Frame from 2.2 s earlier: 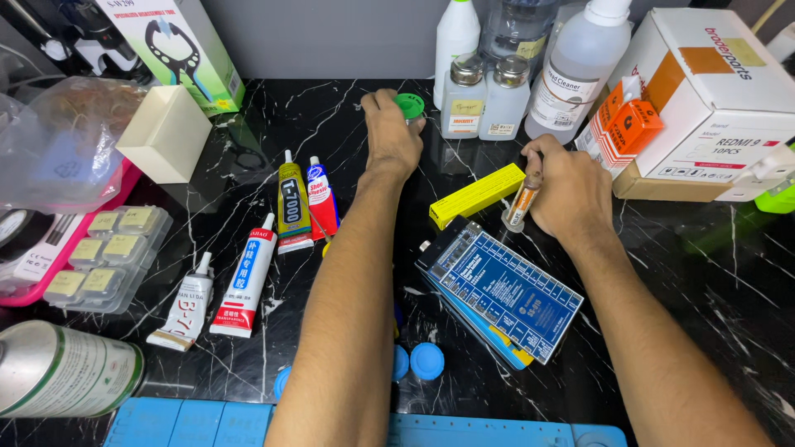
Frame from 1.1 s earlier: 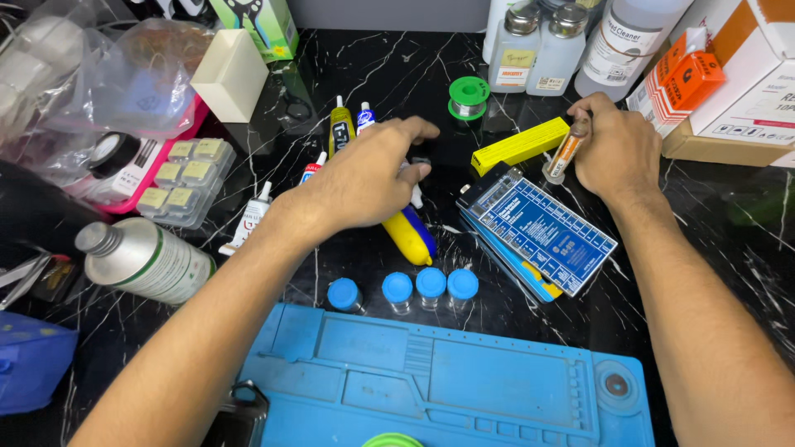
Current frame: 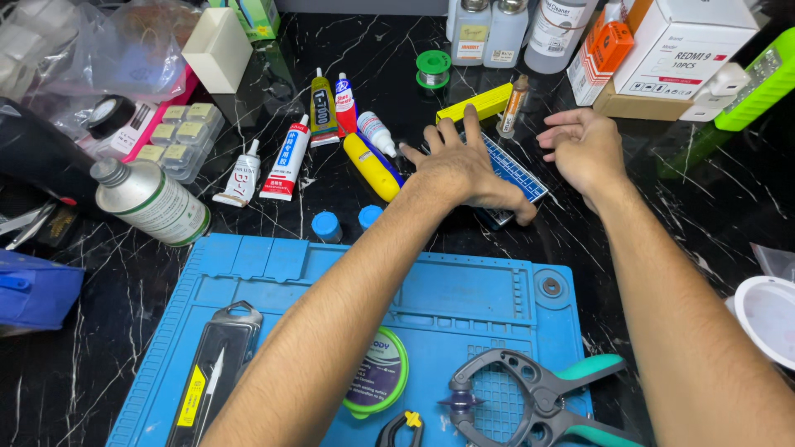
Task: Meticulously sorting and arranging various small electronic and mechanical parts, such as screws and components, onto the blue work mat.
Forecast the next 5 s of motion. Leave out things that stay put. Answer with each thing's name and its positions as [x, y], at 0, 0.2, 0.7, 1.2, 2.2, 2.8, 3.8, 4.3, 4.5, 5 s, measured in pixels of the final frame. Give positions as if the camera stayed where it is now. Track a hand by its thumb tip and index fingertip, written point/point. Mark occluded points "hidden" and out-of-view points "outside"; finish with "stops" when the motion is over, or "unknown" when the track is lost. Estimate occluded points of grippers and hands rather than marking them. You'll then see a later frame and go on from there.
stack of blue circuit boards: [503, 176] [506, 179] [495, 178] [405, 81] [380, 45] [350, 35] [358, 30] [357, 25] [355, 27] [351, 40]
left hand: [537, 233]/[468, 119] [533, 233]/[473, 115] [533, 230]/[466, 113] [452, 139]/[360, 11] [412, 77]/[355, 2] [412, 31]/[376, 30] [389, 64]/[349, 34] [380, 48]/[347, 26] [375, 48]/[341, 30] [365, 57]/[329, 20]
right hand: [561, 145]/[547, 131] [561, 144]/[546, 132] [553, 141]/[536, 141] [540, 147]/[537, 170] [535, 99]/[540, 118] [539, 102]/[532, 112] [535, 103]/[533, 113] [534, 103]/[532, 113] [534, 103]/[533, 113] [543, 108]/[536, 111]

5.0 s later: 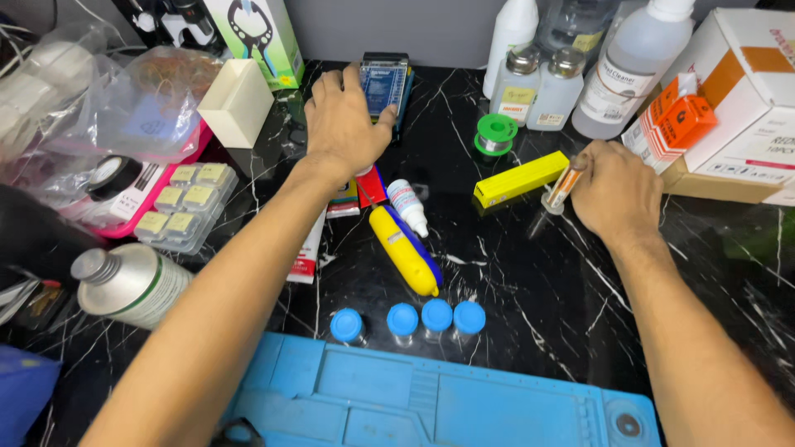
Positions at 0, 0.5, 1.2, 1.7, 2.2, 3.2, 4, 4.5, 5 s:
round paste tub with green and purple lid: outside outside outside outside outside outside [430, 132] [427, 109] [413, 106]
left hand: [394, 114]/[357, 74] [350, 218]/[340, 173] outside outside outside outside [327, 145]/[316, 134] [316, 113]/[316, 120] [335, 123]/[331, 119]
right hand: [592, 175]/[582, 176] [617, 223]/[608, 188] outside outside outside outside [418, 169]/[447, 108] [420, 138]/[447, 93] [423, 134]/[419, 125]

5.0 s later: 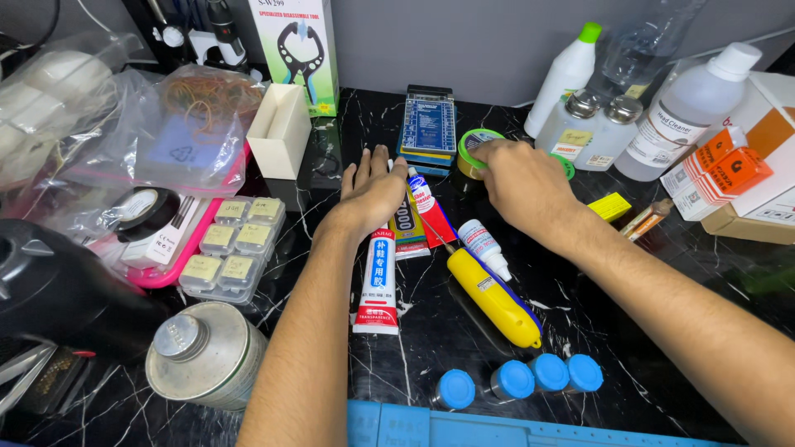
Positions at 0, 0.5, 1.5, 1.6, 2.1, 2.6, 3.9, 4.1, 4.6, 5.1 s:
green solder wire spool: [562, 166] [554, 171] [539, 181] [540, 180] [532, 165] [501, 105] [508, 104] stops
round paste tub with green and purple lid: [479, 151] [489, 115] [502, 123] stops
left hand: [400, 166]/[380, 158] [397, 170]/[379, 160] [397, 172]/[381, 161] [396, 171]/[381, 161] [396, 173]/[380, 161] [399, 167]/[380, 154] [399, 168]/[381, 157] [397, 166]/[371, 157] [498, 271]/[481, 251] [460, 351]/[465, 340]
right hand: [485, 179]/[476, 169] [497, 135]/[492, 125] [547, 193]/[547, 177] [557, 194]/[545, 168] [535, 182]/[529, 148] [528, 115]/[493, 82] [515, 222]/[499, 188] [537, 282]/[515, 254] [530, 437]/[541, 429] outside

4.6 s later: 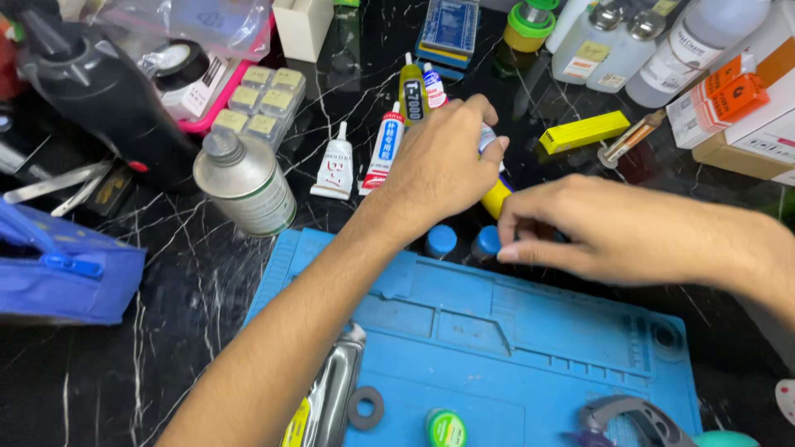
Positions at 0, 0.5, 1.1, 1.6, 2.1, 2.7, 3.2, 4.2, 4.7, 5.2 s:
small green jar: [446, 430] [450, 405] [542, 44] [542, 40] [539, 46] stops
small black spool of copper wire: [364, 407] [364, 407] [364, 407] [364, 407] [364, 407] [367, 381] [459, 205] outside outside outside
left hand: [502, 143]/[490, 128] [458, 196]/[464, 193] [465, 112]/[462, 91] [464, 106]/[464, 91] [435, 159]/[446, 142] [373, 345]/[403, 317] [456, 241]/[475, 201] [541, 128]/[521, 93] [531, 117]/[521, 99] [542, 132]/[526, 96]
right hand: [504, 267]/[514, 268] outside/[439, 414] [522, 69]/[543, 43] [524, 55]/[558, 37] [459, 178]/[469, 165] [370, 425]/[374, 384] [462, 227]/[450, 204] outside/[570, 20] outside/[557, 27] [563, 18]/[552, 19]

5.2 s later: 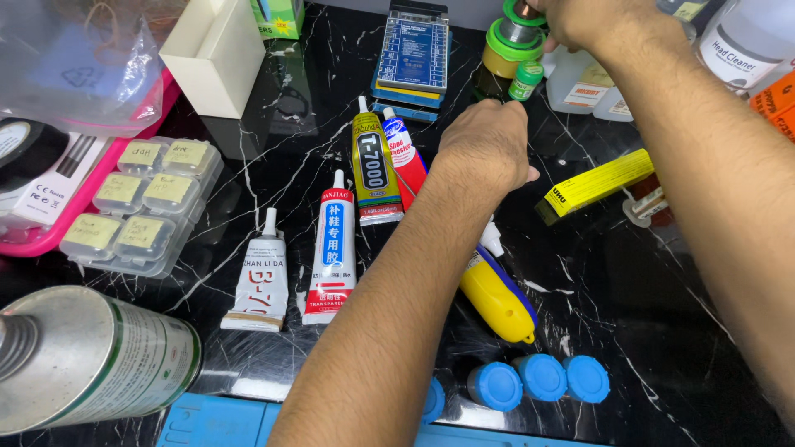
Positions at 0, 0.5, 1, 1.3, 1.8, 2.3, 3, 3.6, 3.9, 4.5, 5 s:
small black spool of copper wire: [529, 10] [531, 4] [530, 6] [530, 6] [530, 6] [537, 4] [549, 57] [549, 58] [556, 60] stops
left hand: [542, 185]/[516, 139] [539, 188]/[512, 143] [539, 189]/[513, 148] [537, 191]/[512, 147] [538, 191]/[512, 148] [540, 191]/[512, 148] [540, 188]/[514, 149] [540, 187]/[513, 145] [528, 181]/[518, 162] outside outside
right hand: [551, 38]/[537, 41] [533, 10]/[537, 8] [545, 86]/[543, 75] [526, 104]/[553, 89] [567, 82]/[558, 89] [539, 22]/[554, 1] [561, 70]/[579, 55] [568, 61]/[595, 58] [594, 139]/[595, 138] outside outside

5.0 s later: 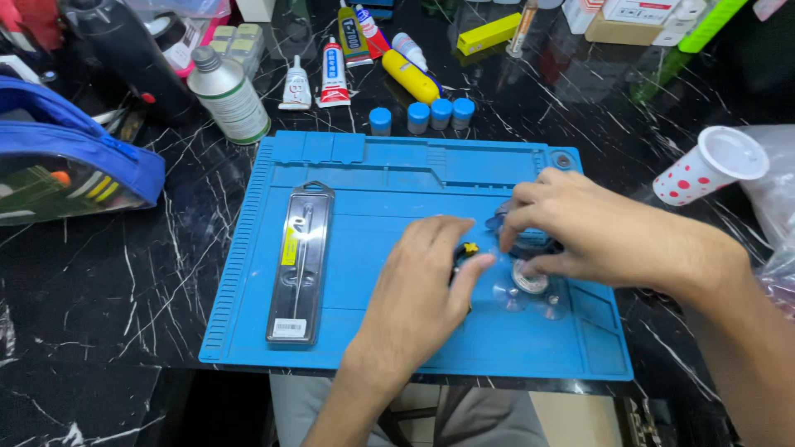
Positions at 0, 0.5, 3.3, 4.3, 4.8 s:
left hand: [490, 267]/[469, 229] [522, 293]/[517, 271] outside [452, 55]/[472, 27] [502, 317]/[472, 243]
right hand: [523, 288]/[513, 269] [540, 295]/[526, 281] unknown

